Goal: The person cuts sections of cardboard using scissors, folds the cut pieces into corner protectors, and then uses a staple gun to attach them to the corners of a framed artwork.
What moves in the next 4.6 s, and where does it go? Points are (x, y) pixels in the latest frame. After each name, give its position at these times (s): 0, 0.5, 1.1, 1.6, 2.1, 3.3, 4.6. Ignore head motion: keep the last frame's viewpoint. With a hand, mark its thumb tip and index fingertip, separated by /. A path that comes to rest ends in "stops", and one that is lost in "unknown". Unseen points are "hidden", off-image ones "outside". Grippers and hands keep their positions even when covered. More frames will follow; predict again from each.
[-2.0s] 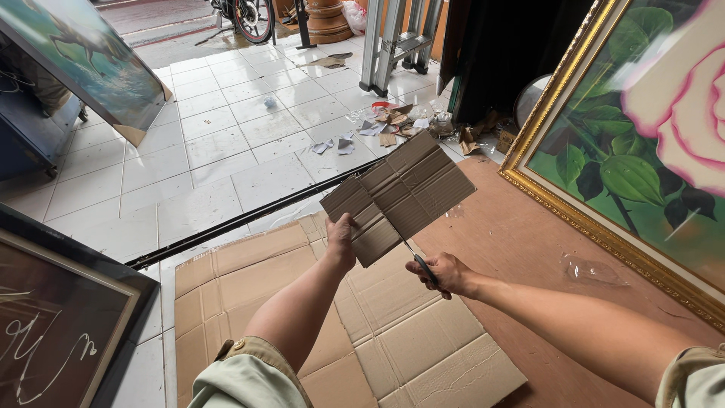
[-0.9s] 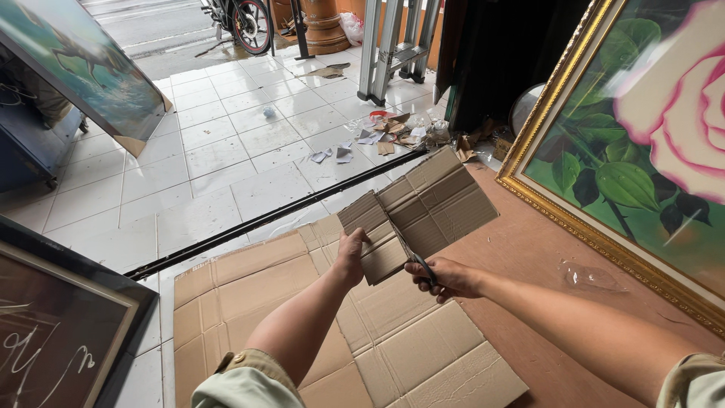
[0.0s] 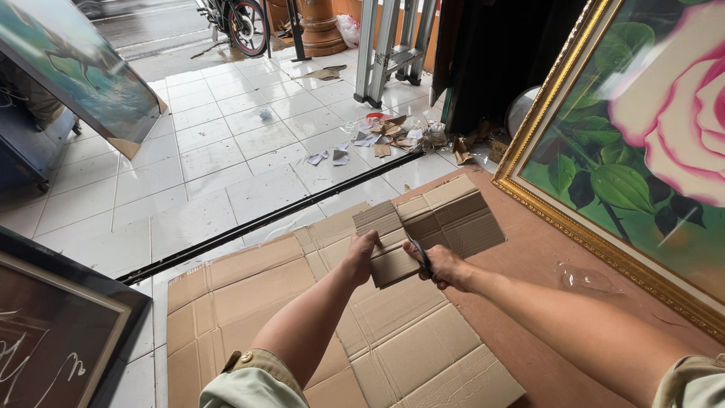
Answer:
black-handled scissors: (417, 249) (412, 264) (479, 254) (483, 247) (472, 244) (445, 231) (447, 190)
stack of small cardboard rectangles: (386, 244) (391, 287) (357, 291) (425, 282) (443, 285) (413, 254) (394, 260)
wide creased cardboard strip: (452, 218) (445, 258) (454, 279) (454, 279) (473, 280) (453, 245) (441, 277)
left hand: (385, 244)/(372, 236) (389, 275)/(376, 267) (364, 292)/(353, 284) (426, 285)/(409, 277) (427, 276)/(409, 280) (426, 250)/(422, 246) (403, 255)/(401, 245)
right hand: (391, 241)/(410, 273) (386, 259)/(411, 289) (464, 283)/(486, 282) (466, 261)/(481, 269) (461, 258)/(479, 259) (423, 230)/(428, 236) (424, 187)/(436, 176)

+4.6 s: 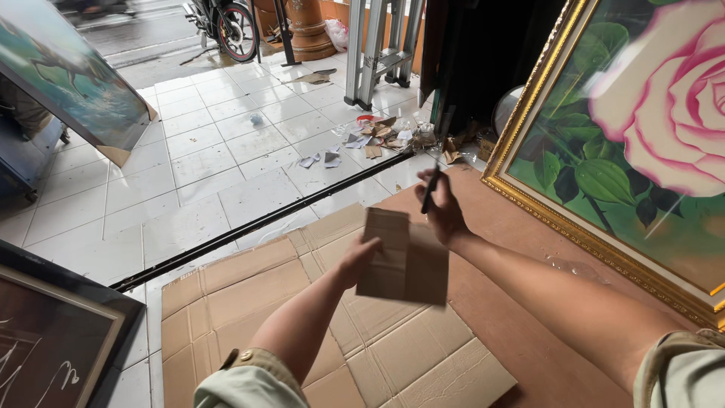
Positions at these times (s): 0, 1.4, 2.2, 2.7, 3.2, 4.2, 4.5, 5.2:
black-handled scissors: (432, 185) (393, 203) (398, 270) (400, 270) (401, 264) (406, 248) (404, 248) (419, 293)
stack of small cardboard rectangles: (384, 254) (364, 236) (335, 229) (335, 228) (348, 232) (367, 242) (369, 243) (358, 284)
wide creased cardboard strip: (427, 266) (412, 212) (371, 199) (370, 198) (386, 203) (404, 201) (406, 205) (413, 269)
left hand: (392, 249)/(391, 240) (367, 227)/(355, 226) (331, 221)/(320, 219) (330, 219)/(319, 215) (346, 225)/(335, 220) (368, 233)/(359, 227) (372, 235)/(363, 231) (367, 276)/(347, 277)
right hand: (409, 182)/(421, 172) (371, 207)/(364, 208) (369, 273)/(392, 296) (373, 275)/(399, 292) (371, 264)/(397, 280) (390, 256)/(401, 270) (396, 262)/(405, 271) (402, 299)/(418, 313)

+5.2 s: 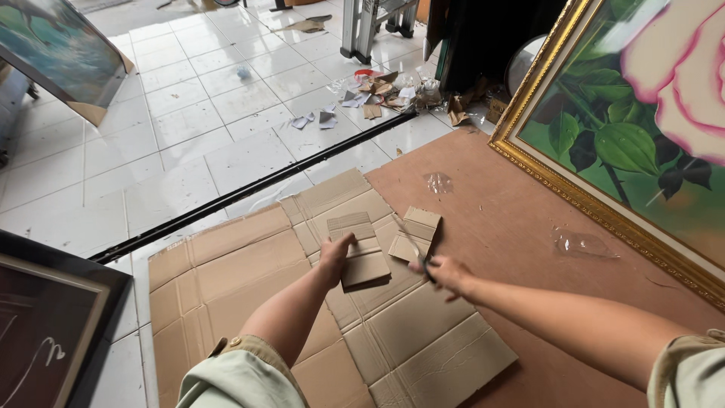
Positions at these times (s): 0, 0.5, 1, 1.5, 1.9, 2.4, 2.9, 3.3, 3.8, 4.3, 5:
black-handled scissors: (421, 258) (453, 210) (489, 224) (688, 358) outside outside stops
stack of small cardboard rectangles: (358, 249) (423, 225) (470, 243) (659, 383) (665, 387) (645, 362) stops
left hand: (367, 240)/(346, 241) (425, 221)/(396, 216) (469, 245)/(453, 251) (620, 362)/(621, 327) (618, 393)/(652, 370) (548, 324)/(559, 299) (315, 284)/(313, 257) (298, 311)/(294, 278) (510, 272)/(512, 244) (522, 279)/(512, 258) (644, 297)/(641, 296)
right hand: (404, 264)/(419, 278) (427, 208)/(436, 223) (466, 241)/(477, 242) (650, 378)/(675, 369) outside (704, 370)/(698, 379) (400, 289)/(392, 271) (389, 286)/(388, 273) (558, 259)/(583, 244) (550, 291)/(587, 252) (564, 299)/(577, 298)

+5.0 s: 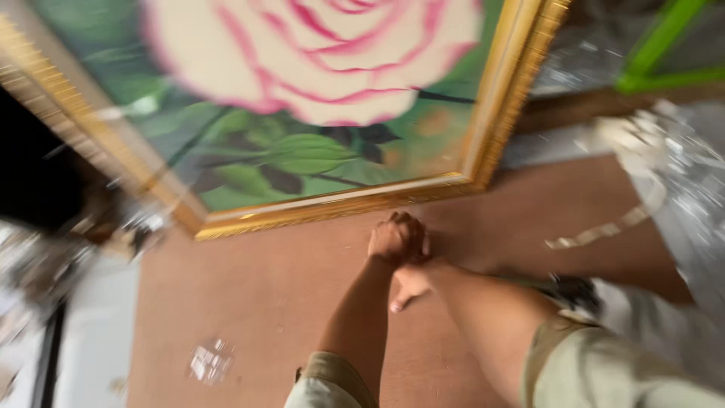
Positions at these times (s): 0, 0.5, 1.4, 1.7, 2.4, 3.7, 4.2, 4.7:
small creased cardboard piece: hidden hidden (646, 355) (647, 339) (599, 65) hidden hidden hidden
left hand: (422, 239)/(419, 237) (653, 347)/(637, 332) outside/(685, 334) (628, 396)/(699, 322) (626, 75)/(653, 35) unknown
right hand: (394, 320)/(392, 280) (558, 377)/(563, 366) outside outside outside unknown

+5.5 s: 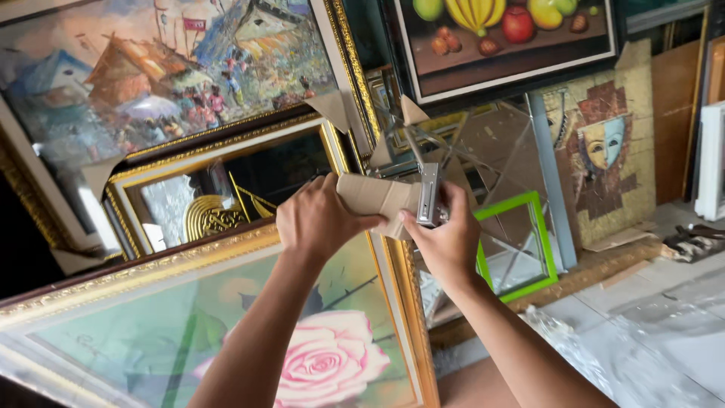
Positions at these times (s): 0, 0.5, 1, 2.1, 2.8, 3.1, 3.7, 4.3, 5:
small creased cardboard piece: (379, 202) (368, 318) outside outside outside outside outside (338, 379) (309, 324)
metal staple gun: (431, 196) (426, 303) outside outside outside outside (378, 362) (395, 311) (369, 300)
gold-framed rose painting: (255, 340) outside outside outside outside outside outside outside outside
left hand: (383, 234)/(338, 202) (390, 364)/(329, 317) outside outside outside outside outside/(317, 407) outside/(251, 386) (257, 326)/(265, 332)
right hand: (403, 221)/(440, 195) (405, 342)/(426, 299) outside outside outside outside outside/(356, 395) (380, 346)/(385, 335) (344, 317)/(356, 303)

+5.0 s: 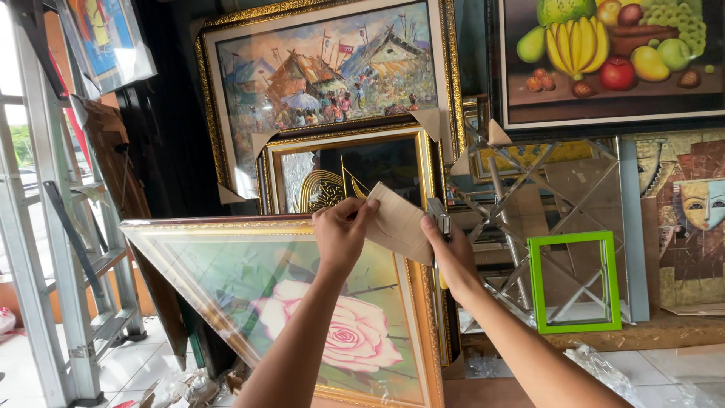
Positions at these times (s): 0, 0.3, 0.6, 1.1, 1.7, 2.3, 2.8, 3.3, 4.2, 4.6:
small creased cardboard piece: (399, 223) (402, 216) (404, 213) (401, 214) (401, 211) (408, 216) (416, 220) (408, 266) outside outside
metal staple gun: (439, 222) (435, 205) (435, 199) (432, 199) (434, 202) (432, 200) (432, 197) (424, 232) outside outside
gold-framed rose painting: (317, 315) (318, 307) (321, 302) (324, 299) (330, 300) (332, 304) (329, 293) (314, 333) outside outside
left hand: (372, 209)/(374, 217) (379, 194)/(376, 206) (383, 184)/(377, 198) (389, 173)/(381, 199) (387, 168)/(381, 190) (404, 186)/(389, 184) (416, 202)/(405, 185) (390, 237)/(386, 252) outside outside
right hand: (423, 220)/(428, 231) (411, 203)/(434, 216) (410, 202)/(433, 220) (409, 202)/(429, 218) (411, 203)/(435, 218) (405, 201)/(430, 217) (409, 196)/(433, 211) (423, 268)/(413, 252) outside outside

